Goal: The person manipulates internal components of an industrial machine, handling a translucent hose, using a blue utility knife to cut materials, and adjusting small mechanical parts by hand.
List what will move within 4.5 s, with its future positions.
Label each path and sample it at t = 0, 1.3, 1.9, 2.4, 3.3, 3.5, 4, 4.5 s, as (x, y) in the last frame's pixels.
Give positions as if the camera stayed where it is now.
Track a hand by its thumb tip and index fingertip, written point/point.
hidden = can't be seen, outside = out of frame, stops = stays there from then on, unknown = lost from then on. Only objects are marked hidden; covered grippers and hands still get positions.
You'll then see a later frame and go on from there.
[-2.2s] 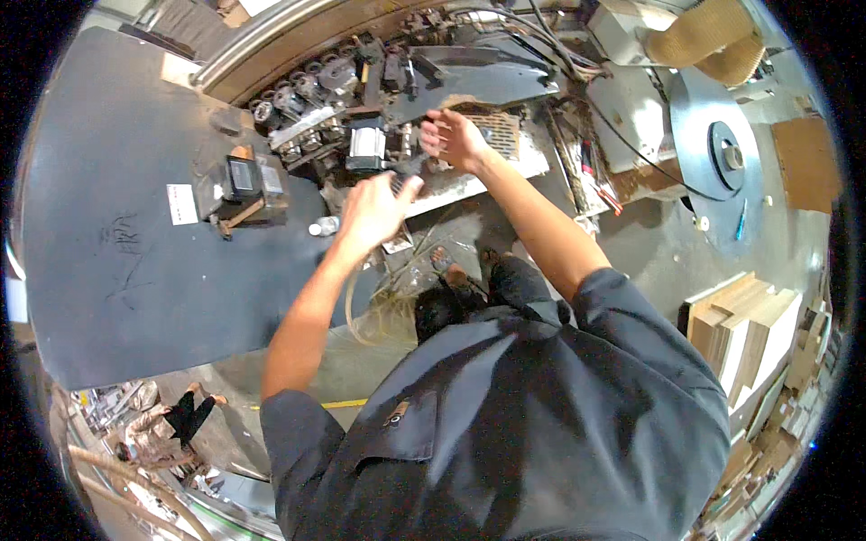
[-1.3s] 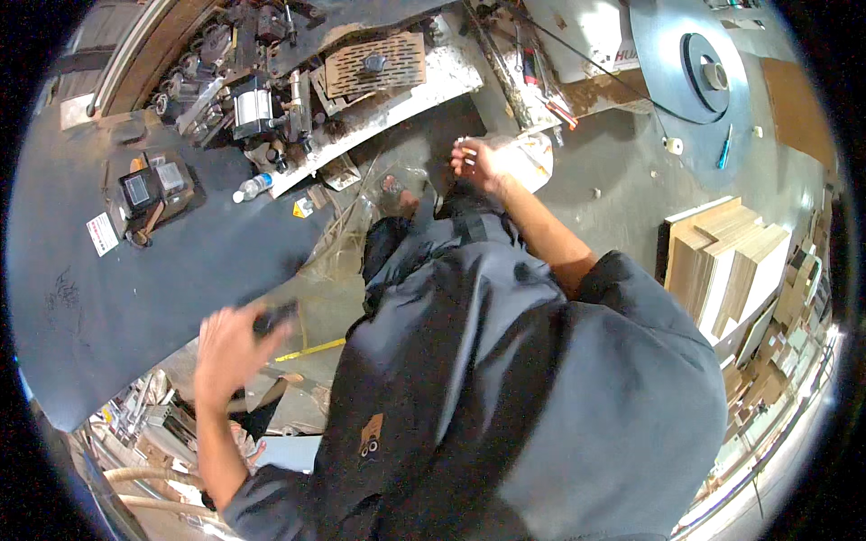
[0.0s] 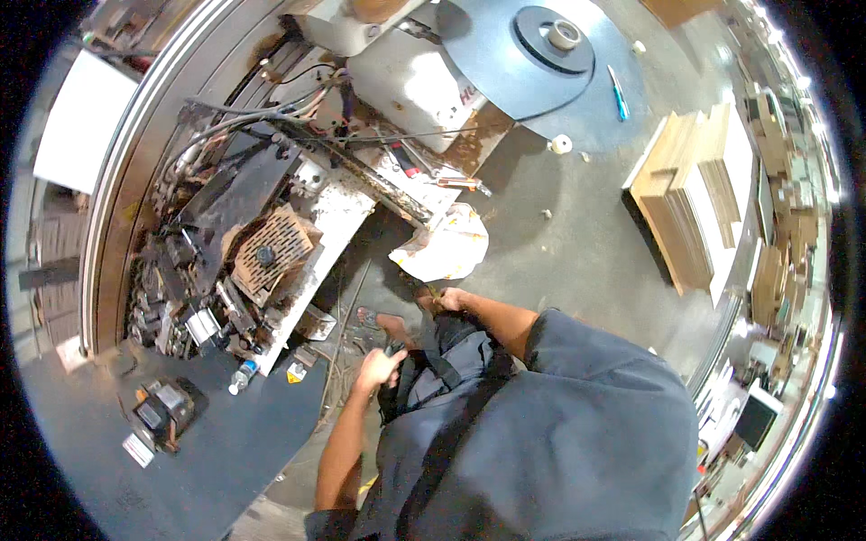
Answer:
black air blow gun with translucent hose: (394, 352) (489, 209) (489, 131) (516, 61) (479, 91) (503, 112) (314, 359) (325, 429)
blue utility knife: (618, 95) (622, 96) (557, 71) (556, 72) (550, 72) (554, 73) (554, 71) (482, 118)
left hand: (407, 352)/(397, 371) (503, 215)/(471, 218) (501, 136)/(469, 139) (532, 72)/(498, 70) (481, 93)/(444, 98) (502, 105)/(465, 101) (324, 346)/(307, 356) (325, 422)/(332, 421)
right hand: (431, 304)/(434, 306) (617, 112)/(625, 113) (557, 88)/(556, 67) (553, 86)/(556, 65) (556, 86)/(559, 66) (556, 84)/(560, 63) (560, 81)/(562, 57) (478, 119)/(485, 113)

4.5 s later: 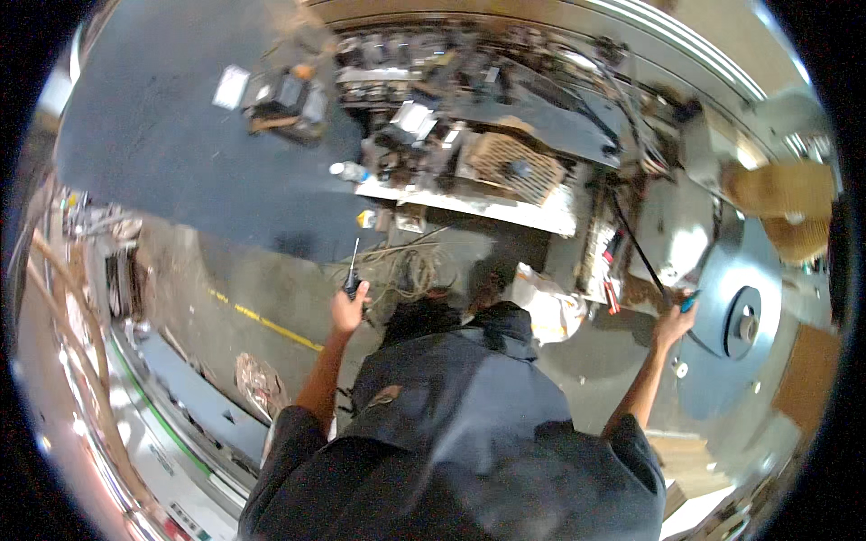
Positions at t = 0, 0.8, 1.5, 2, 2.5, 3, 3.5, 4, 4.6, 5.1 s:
black air blow gun with translucent hose: (352, 283) (92, 289) (355, 236) (341, 279) (242, 308) (176, 263) (105, 213) (88, 139) (100, 128) hidden
blue utility knife: (689, 302) (488, 268) (508, 337) (530, 324) (555, 286) (524, 265) (526, 279) (528, 290) (505, 300) (414, 237)
left hand: (363, 281)/(363, 286) (87, 279)/(102, 269) (360, 238)/(356, 244) (347, 276)/(348, 277) (236, 308)/(232, 312) (171, 265)/(173, 261) (98, 221)/(104, 210) (70, 136)/(75, 122) (83, 148)/(87, 135) (339, 232)/(347, 217)
right hand: (680, 294)/(684, 296) (478, 276)/(488, 282) (501, 329)/(502, 336) (517, 321)/(520, 329) (540, 294)/(544, 293) (512, 276)/(519, 277) (509, 295)/(520, 293) (517, 300)/(530, 294) (503, 306)/(512, 311) (407, 258)/(420, 244)

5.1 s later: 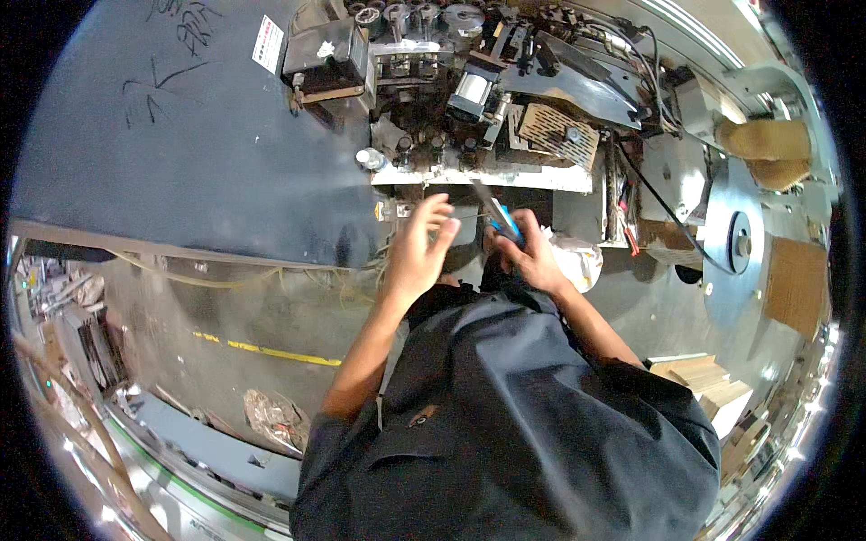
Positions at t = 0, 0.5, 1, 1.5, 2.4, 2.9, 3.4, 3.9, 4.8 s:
blue utility knife: (501, 216) (481, 148) (479, 96) (465, 85) (466, 73) (465, 70) (464, 70) (461, 51) (492, 67)
left hand: (452, 222)/(443, 204) (482, 149)/(484, 148) (477, 83)/(480, 79) (463, 63)/(454, 57) (458, 54)/(451, 58) (459, 49)/(449, 54) (461, 49)/(452, 54) (464, 42)/(449, 33) (500, 78)/(492, 52)
right hand: (501, 239)/(507, 222) (496, 152)/(485, 152) (494, 91)/(479, 104) (488, 70)/(462, 85) (540, 101)/(524, 112) (541, 102)/(528, 113) (545, 102)/(531, 111) (538, 89)/(527, 99) (598, 90)/(592, 111)

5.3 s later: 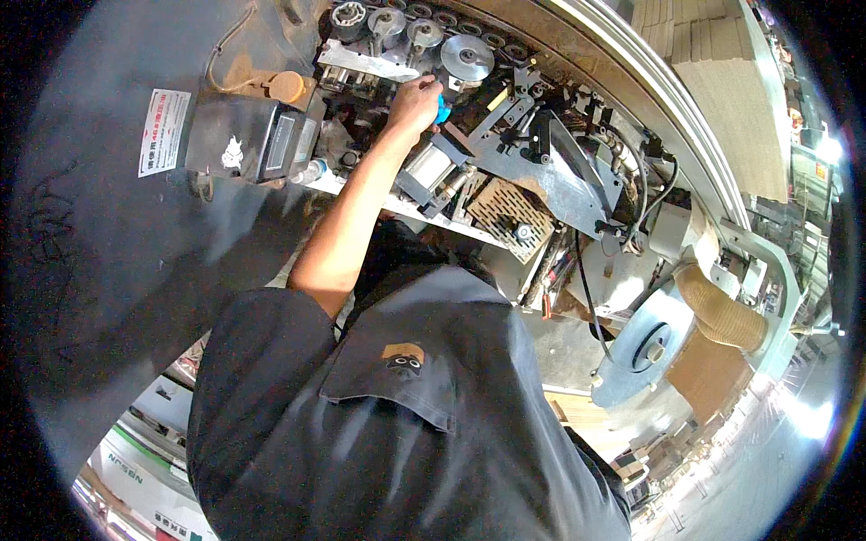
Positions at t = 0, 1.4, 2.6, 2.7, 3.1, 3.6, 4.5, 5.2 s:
blue utility knife: (441, 108) (429, 126) (430, 102) (435, 104) (433, 99) (432, 100) (433, 118) (476, 213)
left hand: (443, 84)/(435, 80) (437, 109)/(433, 97) (431, 80)/(416, 77) (437, 82)/(423, 79) (438, 81)/(419, 73) (434, 80)/(418, 73) (445, 116)/(440, 86) (471, 226)/(482, 184)
right hand: (519, 334)/(517, 331) (508, 313)/(506, 306) (507, 313)/(505, 301) (506, 316)/(504, 304) (511, 315)/(509, 302) (509, 314)/(507, 299) (540, 270)/(535, 268) (538, 188)/(526, 200)

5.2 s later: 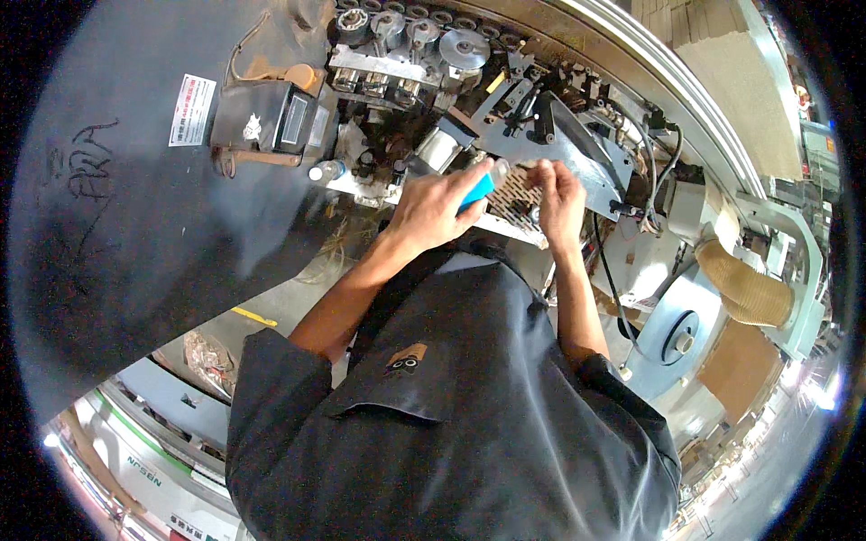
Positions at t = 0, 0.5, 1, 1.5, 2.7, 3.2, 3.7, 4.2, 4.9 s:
blue utility knife: (483, 187) (506, 189) (550, 214) (571, 243) (533, 239) (469, 224) (367, 253) (346, 258) (367, 229)
left hand: (480, 201)/(485, 157) (508, 183)/(519, 181) (558, 214)/(561, 217) (559, 245)/(556, 233) (539, 222)/(543, 229) (467, 223)/(480, 224) (350, 264)/(362, 260) (341, 264)/(348, 262) (370, 198)/(376, 213)
right hand: (543, 163)/(534, 178) (546, 223)/(541, 214) (537, 241)/(530, 232) (579, 246)/(558, 244) (539, 245)/(534, 221) (471, 240)/(464, 222) (374, 270)/(374, 255) (405, 288)/(408, 279) (500, 297)/(499, 296)

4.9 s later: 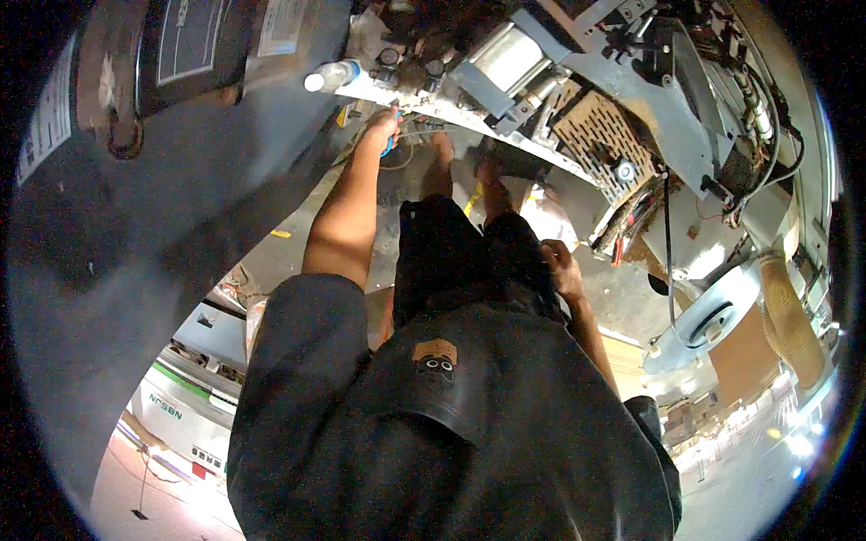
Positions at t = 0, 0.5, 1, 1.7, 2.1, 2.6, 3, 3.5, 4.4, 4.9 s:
blue utility knife: (390, 141) (383, 131) (383, 126) (397, 124) (392, 132) (372, 130) (367, 122) (368, 122) (358, 122) (336, 101)
left hand: (395, 103)/(402, 121) (392, 100)/(395, 119) (392, 120)/(392, 121) (408, 122)/(404, 116) (393, 118)/(397, 125) (377, 111)/(380, 127) (375, 113)/(372, 119) (376, 113)/(372, 119) (370, 98)/(365, 119) (395, 75)/(386, 91)
right hand: (547, 248)/(545, 244) (548, 232)/(546, 227) (537, 241)/(535, 236) (532, 249)/(530, 244) (538, 253)/(536, 246) (544, 248)/(541, 242) (537, 255)/(534, 250) (539, 255)/(536, 251) (534, 261)/(530, 256) (528, 270)/(525, 265)

